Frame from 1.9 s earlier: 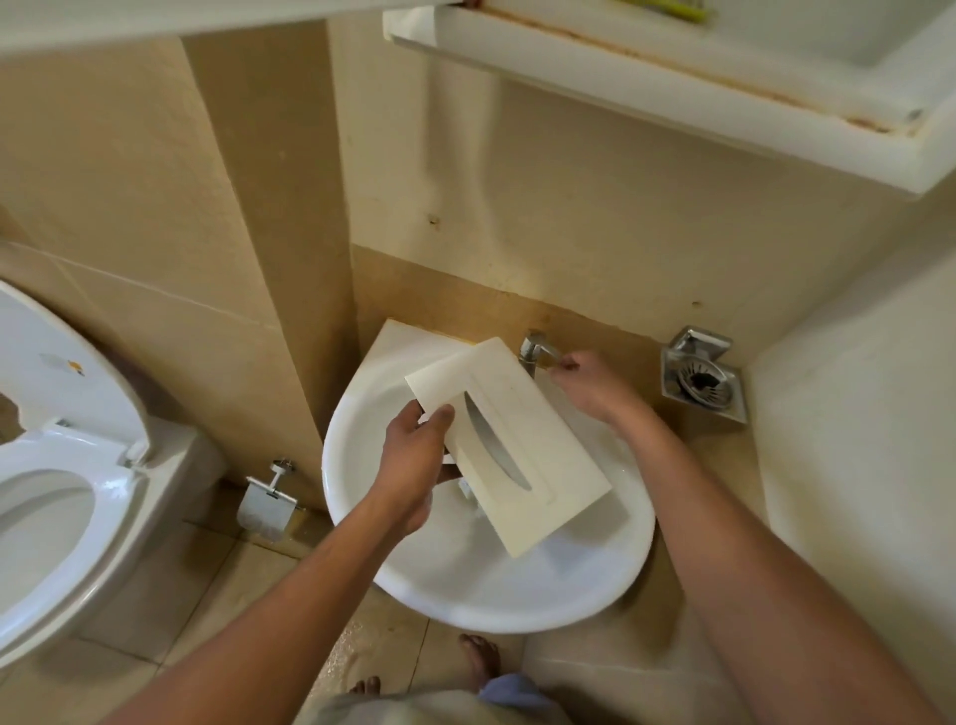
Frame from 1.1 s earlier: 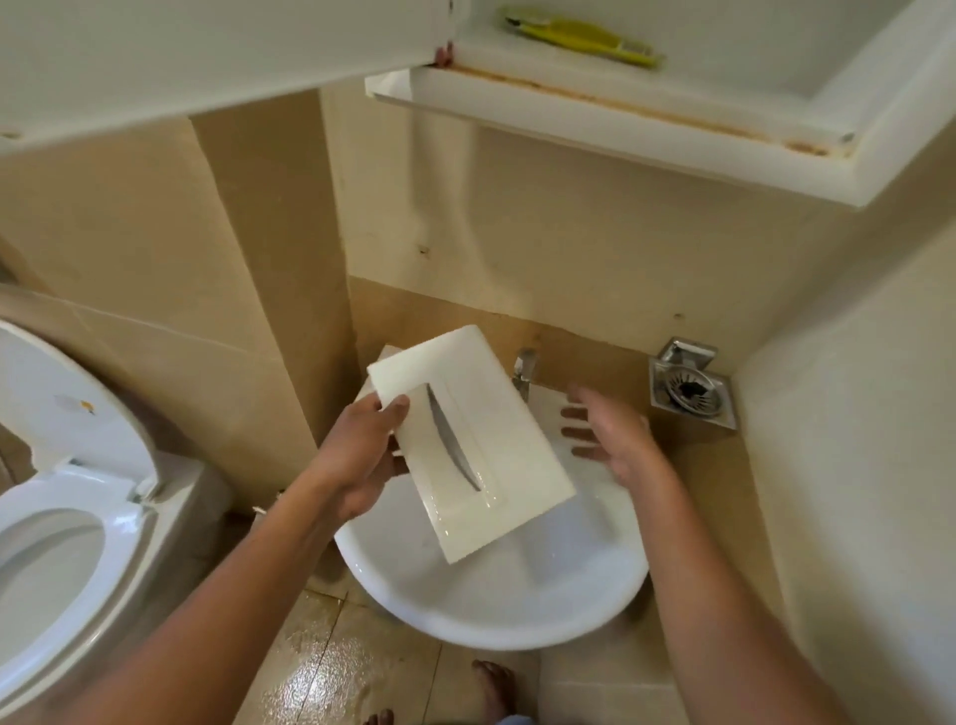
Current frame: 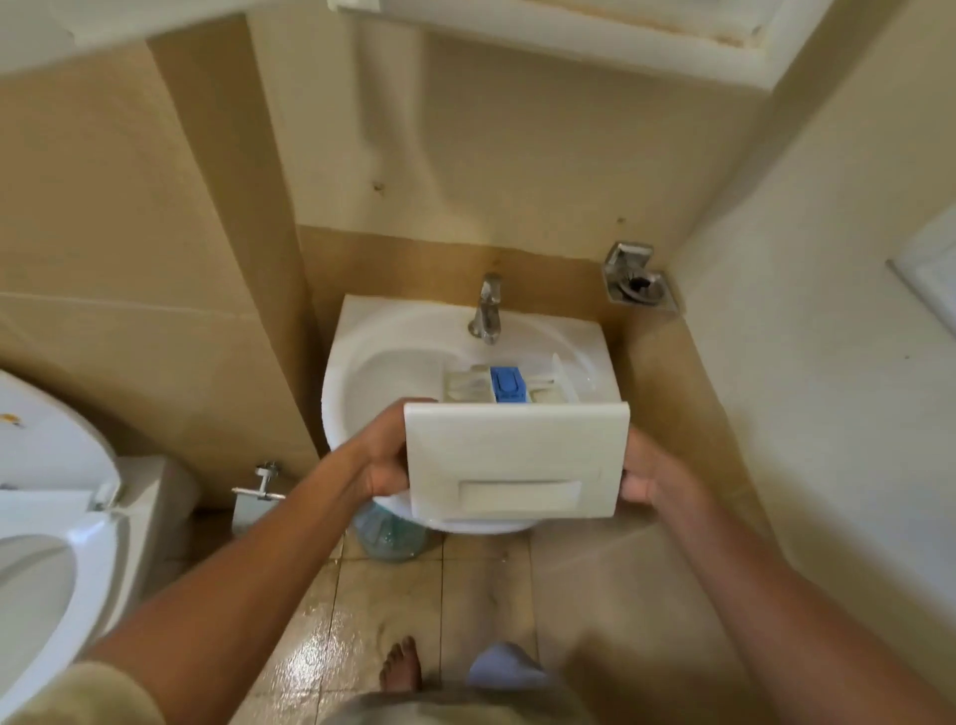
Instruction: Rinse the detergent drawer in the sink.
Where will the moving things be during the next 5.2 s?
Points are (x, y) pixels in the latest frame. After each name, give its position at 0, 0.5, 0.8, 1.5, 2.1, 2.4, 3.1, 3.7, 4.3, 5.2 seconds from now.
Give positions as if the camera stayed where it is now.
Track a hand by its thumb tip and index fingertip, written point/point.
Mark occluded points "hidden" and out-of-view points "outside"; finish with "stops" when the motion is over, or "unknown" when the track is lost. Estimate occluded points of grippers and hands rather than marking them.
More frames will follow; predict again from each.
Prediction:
white detergent drawer with blue insert: (514, 441) (523, 415) (533, 471) (608, 382) (582, 390) (526, 535) (566, 459) (553, 405) (545, 414) (582, 388)
left hand: (452, 420)/(464, 430) (469, 373)/(475, 397) (472, 429)/(478, 448) (528, 355)/(528, 372) (503, 366)/(508, 378) (484, 501)/(468, 507) (532, 424)/(499, 381) (490, 422)/(511, 407) (472, 433)/(479, 425) (492, 416)/(487, 391)
right hand: (573, 423)/(559, 441) (576, 406)/(566, 419) (585, 432)/(582, 445) (676, 360)/(676, 354) (655, 365)/(643, 354) (581, 501)/(575, 513) (528, 379)/(514, 387) (615, 393)/(594, 394) (610, 428)/(595, 423) (643, 406)/(640, 383)

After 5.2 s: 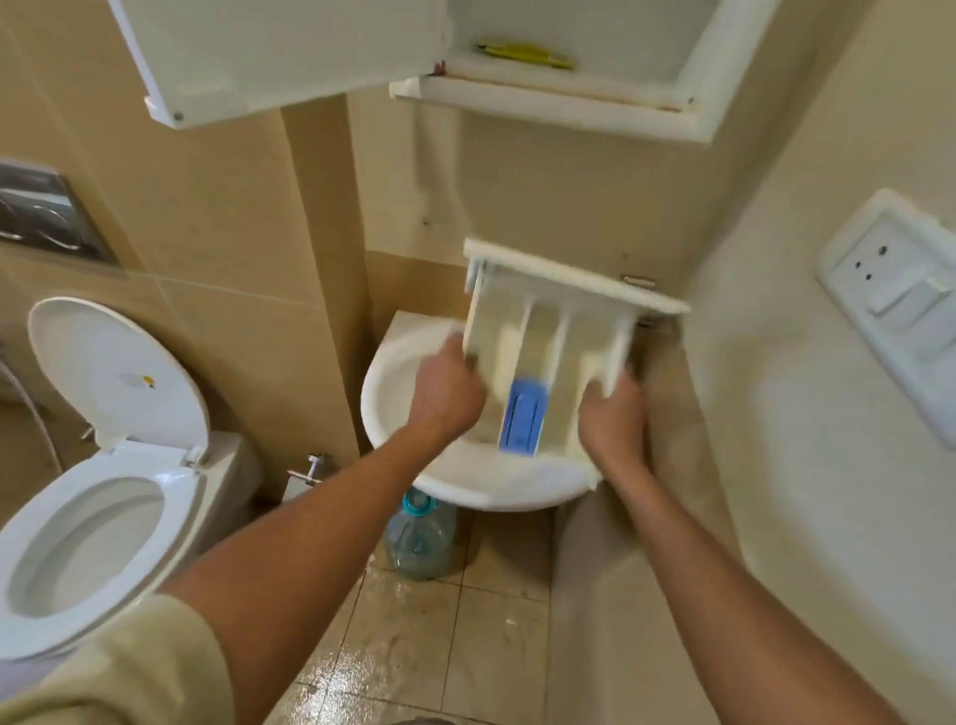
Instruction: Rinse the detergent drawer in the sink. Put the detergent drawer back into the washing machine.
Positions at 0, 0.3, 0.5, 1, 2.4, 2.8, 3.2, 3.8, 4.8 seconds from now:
white detergent drawer with blue insert: (547, 353) (531, 362) (614, 204) (495, 425) outside outside outside hidden hidden
left hand: (468, 361)/(469, 346) (460, 372)/(462, 378) (488, 240)/(488, 221) (433, 424)/(426, 416) outside unknown
right hand: (600, 374)/(604, 360) (597, 381)/(581, 360) (668, 270)/(705, 233) (548, 451)/(541, 452) (122, 704)/(173, 701) outside outside unknown

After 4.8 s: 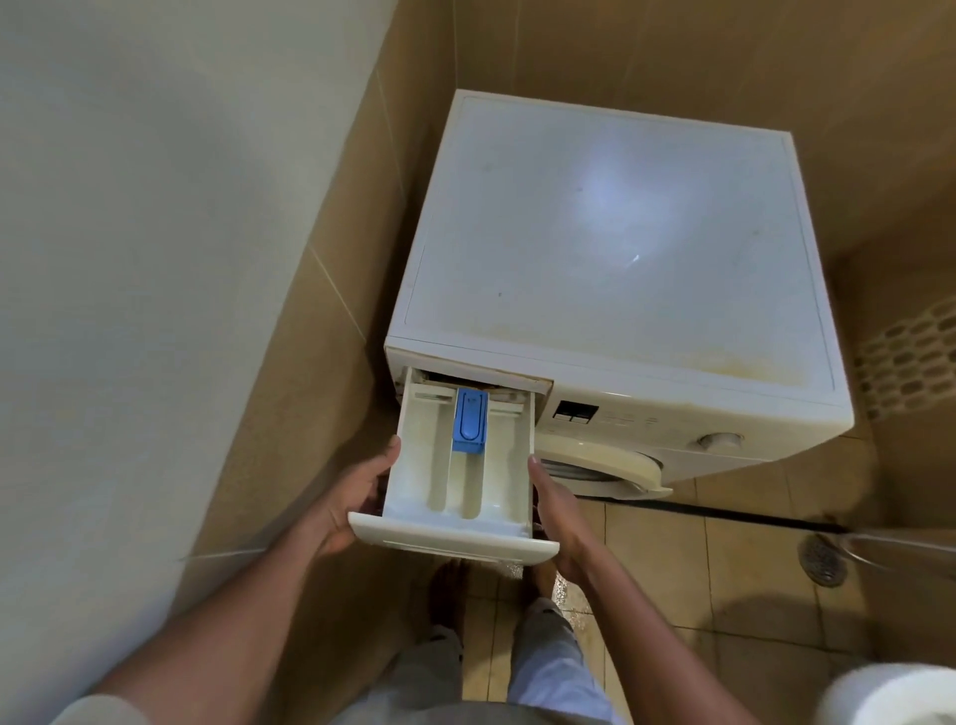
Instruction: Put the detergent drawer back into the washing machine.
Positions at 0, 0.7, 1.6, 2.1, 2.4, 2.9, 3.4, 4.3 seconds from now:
white detergent drawer with blue insert: (463, 471) (463, 475) (456, 466) (456, 461) (457, 462) (458, 442) (465, 426) (456, 428)
left hand: (401, 441)/(421, 468) (403, 445)/(420, 466) (396, 435)/(416, 455) (396, 435)/(415, 457) (398, 431)/(418, 455) (404, 398)/(424, 416) (386, 389)/(408, 405) (442, 436)/(444, 444)
right hand: (532, 458)/(526, 464) (535, 470)/(510, 486) (524, 456)/(504, 471) (520, 450)/(508, 465) (525, 461)/(503, 476) (526, 419)/(520, 445) (538, 417)/(520, 426) (458, 445)/(453, 454)

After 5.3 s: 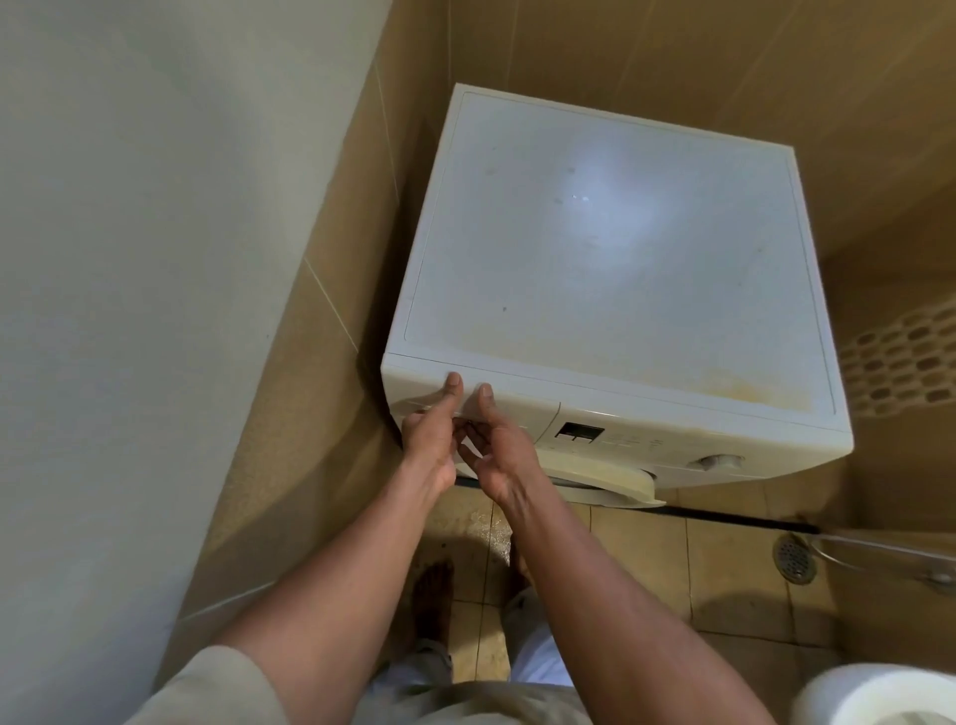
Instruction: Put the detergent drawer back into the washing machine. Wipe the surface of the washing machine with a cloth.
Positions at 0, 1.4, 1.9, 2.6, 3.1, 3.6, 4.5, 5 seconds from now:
white detergent drawer with blue insert: (471, 404) (464, 442) (472, 413) (458, 472) (459, 453) (471, 409) (467, 449) (467, 449)
left hand: (465, 382)/(468, 396) (454, 424)/(455, 430) (465, 380)/(466, 388) (443, 501)/(444, 495) (449, 453)/(449, 456) (462, 379)/(465, 388) (646, 539)/(650, 515) outside
right hand: (475, 389)/(467, 405) (468, 441)/(464, 451) (476, 394)/(472, 405) (459, 518)/(456, 513) (465, 472)/(458, 474) (474, 391)/(466, 404) (692, 549)/(704, 542) outside

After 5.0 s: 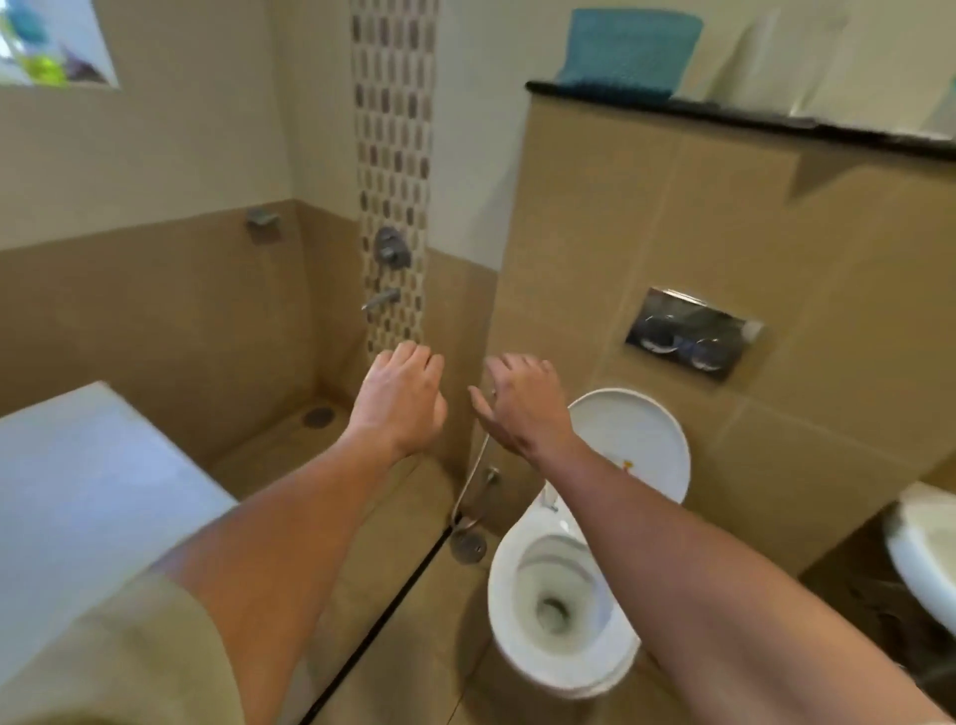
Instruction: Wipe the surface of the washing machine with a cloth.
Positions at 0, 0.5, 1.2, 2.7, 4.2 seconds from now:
teal plastic basket: (629, 52) (629, 52) (626, 47) (119, 373) outside
black and white checkered cloth: hidden hidden hidden (116, 374) outside
left hand: (433, 396)/(430, 381) (588, 113)/(584, 90) (615, 16)/outside outside outside
right hand: (471, 390)/(488, 373) (622, 116)/(640, 96) (637, 30)/outside (172, 383)/(223, 351) outside

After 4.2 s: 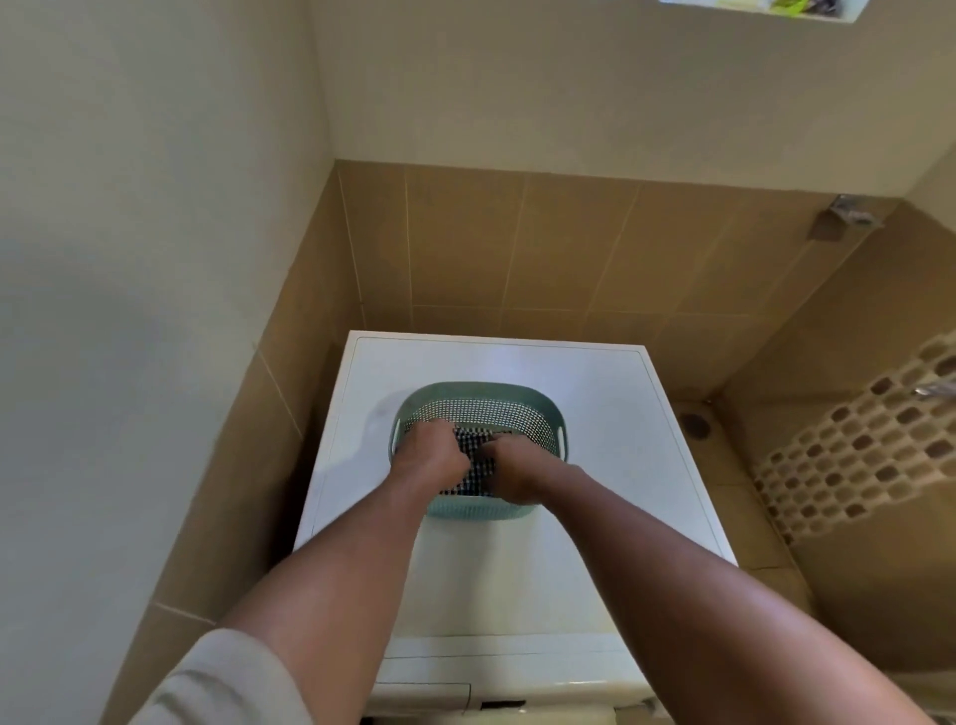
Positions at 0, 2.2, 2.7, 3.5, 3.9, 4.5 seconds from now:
black and white checkered cloth: (474, 459) (496, 654) (377, 630) (647, 499) (643, 570) (613, 561)
left hand: (447, 456)/(447, 457) outside (395, 718)/(373, 642) (618, 639)/(576, 569) (602, 669)/(550, 597) (583, 646)/(532, 588)
right hand: (486, 478)/(479, 470) (460, 668)/(491, 606) (358, 682)/(353, 602) (627, 492)/(641, 456) (628, 575)/(616, 522) (592, 570)/(583, 513)

